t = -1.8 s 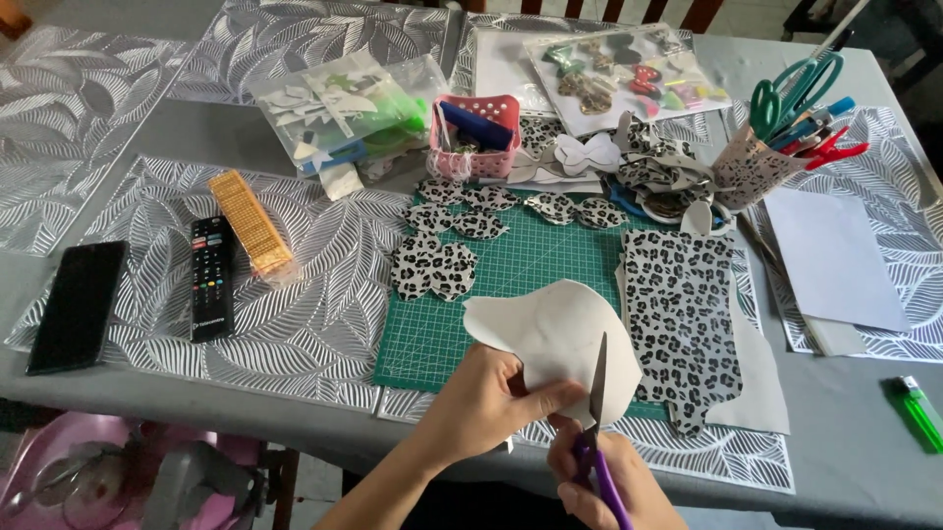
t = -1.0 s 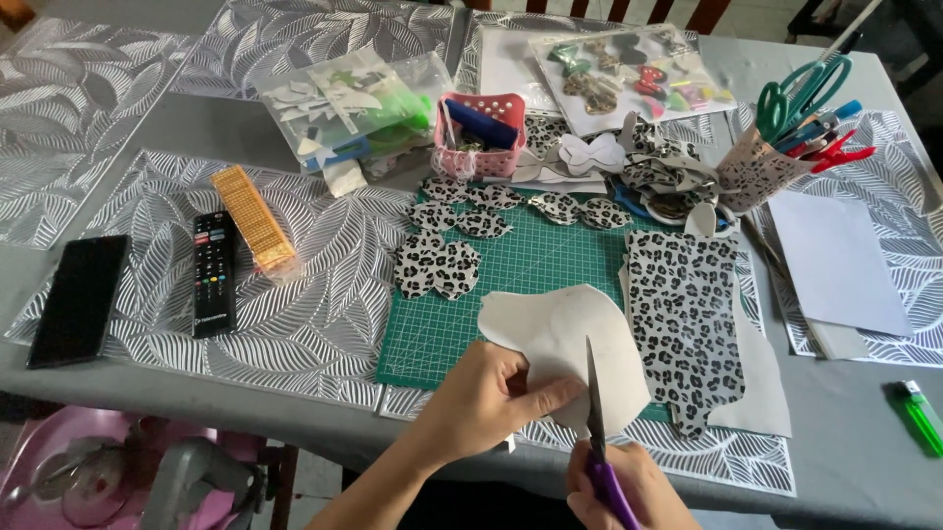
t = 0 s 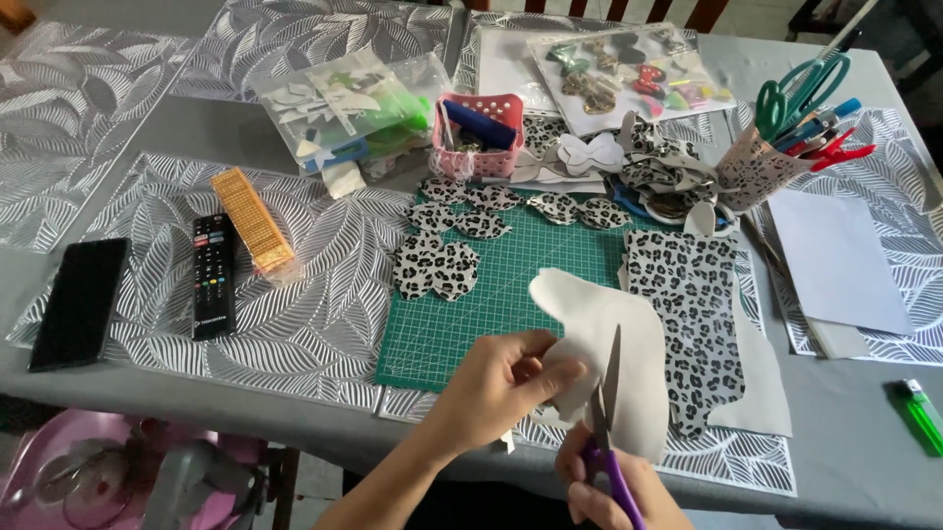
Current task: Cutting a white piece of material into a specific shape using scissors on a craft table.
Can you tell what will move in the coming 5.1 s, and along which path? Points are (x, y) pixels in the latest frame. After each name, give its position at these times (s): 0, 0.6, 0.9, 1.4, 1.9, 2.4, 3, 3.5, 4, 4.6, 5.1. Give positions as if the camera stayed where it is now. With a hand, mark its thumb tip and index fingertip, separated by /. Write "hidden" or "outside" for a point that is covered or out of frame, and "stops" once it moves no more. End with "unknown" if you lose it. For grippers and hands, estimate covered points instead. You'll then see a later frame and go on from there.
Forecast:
white material piece with leopard-print reverse: (604, 361) (595, 352) (594, 352) (597, 351) (607, 355) (604, 364) (608, 374) (605, 385) (605, 383) (583, 378) (590, 390)
left hand: (578, 378)/(565, 385) (572, 381)/(561, 393) (572, 383)/(564, 391) (571, 383)/(565, 393) (582, 387)/(580, 396) (579, 389)/(573, 403) (584, 403)/(571, 417) (581, 406)/(577, 417) (582, 404)/(577, 409) (580, 393)/(581, 389) (583, 409)/(586, 403)
right hand: (571, 490)/(576, 485) (557, 478)/(556, 477) (554, 477)/(560, 476) (559, 480)/(574, 487) (563, 489)/(579, 484) (573, 489)/(599, 496) (570, 501)/(590, 493) (583, 493)/(604, 500) (583, 491)/(606, 503) (562, 491)/(582, 498) (557, 498)/(571, 490)

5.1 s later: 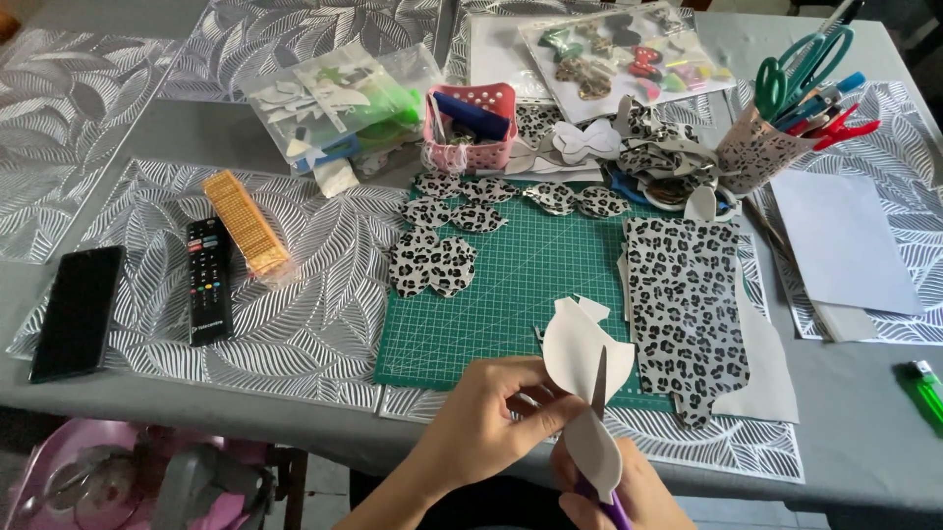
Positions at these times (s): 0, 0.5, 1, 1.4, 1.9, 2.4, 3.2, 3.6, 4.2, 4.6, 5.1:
white material piece with leopard-print reverse: (588, 387) (584, 386) (584, 382) (590, 392) (588, 395) (588, 395) (586, 397) (576, 398) (578, 406) (575, 419) (579, 427)
left hand: (581, 407)/(585, 400) (585, 404)/(594, 402) (583, 384)/(587, 373) (584, 382)/(590, 380) (586, 389)/(585, 392) (582, 387)/(586, 391) (585, 387)/(589, 399) (581, 381)/(572, 407) (586, 391)/(588, 410) stops
right hand: (559, 497)/(574, 487) (558, 489)/(580, 495) (560, 483)/(583, 496) (550, 482)/(566, 475) (549, 489)/(556, 472) (557, 487)/(558, 418) (559, 478)/(573, 474) (560, 486)/(577, 488) (565, 485)/(592, 483) (565, 481)/(597, 489) (559, 480)/(567, 468)

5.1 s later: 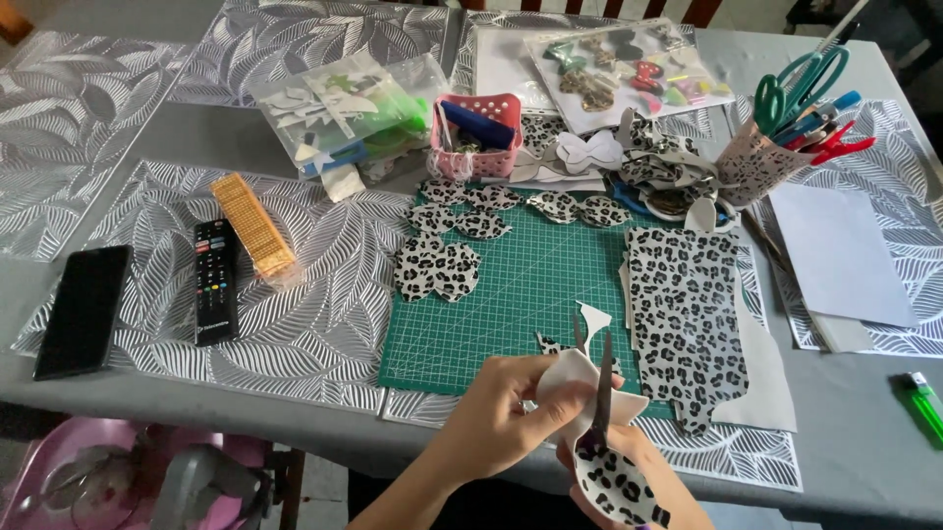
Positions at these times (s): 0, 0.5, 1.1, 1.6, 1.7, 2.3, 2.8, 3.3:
left hand: (589, 394)/(595, 412) (585, 394)/(613, 396) (579, 392)/(588, 396) (575, 388)/(590, 401) (576, 387)/(590, 401) (574, 393)/(585, 402) (572, 393)/(582, 402) (573, 385)/(580, 393)
right hand: (561, 483)/(569, 471) (584, 519)/(561, 466) (610, 502)/(581, 414) (589, 498)/(587, 485) (590, 501)/(553, 467) (582, 513)/(567, 471) (598, 509)/(561, 471) (591, 492)/(613, 487)

